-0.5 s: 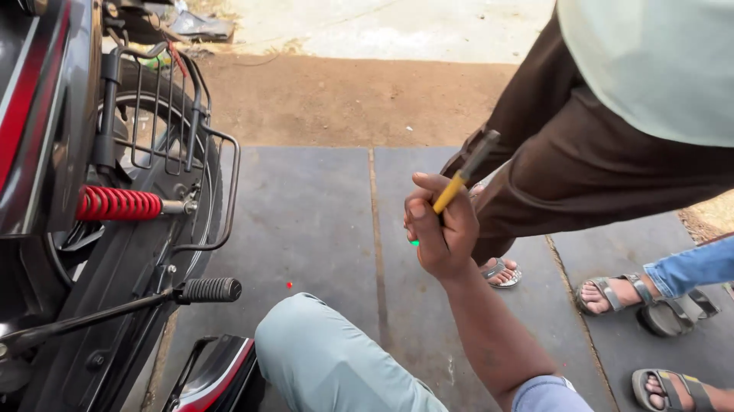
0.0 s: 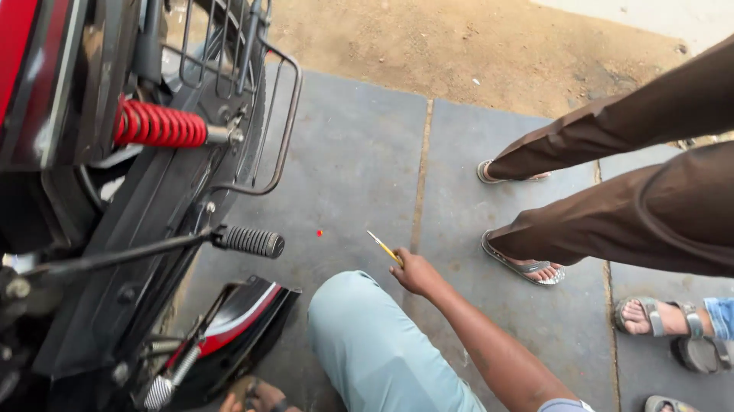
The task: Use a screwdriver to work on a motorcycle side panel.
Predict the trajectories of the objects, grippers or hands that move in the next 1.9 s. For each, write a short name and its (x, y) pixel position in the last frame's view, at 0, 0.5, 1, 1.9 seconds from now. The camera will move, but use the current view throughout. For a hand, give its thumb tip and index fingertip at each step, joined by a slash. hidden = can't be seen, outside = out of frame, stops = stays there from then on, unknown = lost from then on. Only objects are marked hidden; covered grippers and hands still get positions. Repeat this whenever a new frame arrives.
yellow screwdriver: (390, 253) (395, 267) (370, 259) hidden
right hand: (391, 260)/(397, 244) (400, 283)/(396, 281) (367, 284)/(367, 270) (296, 258)/(300, 230)

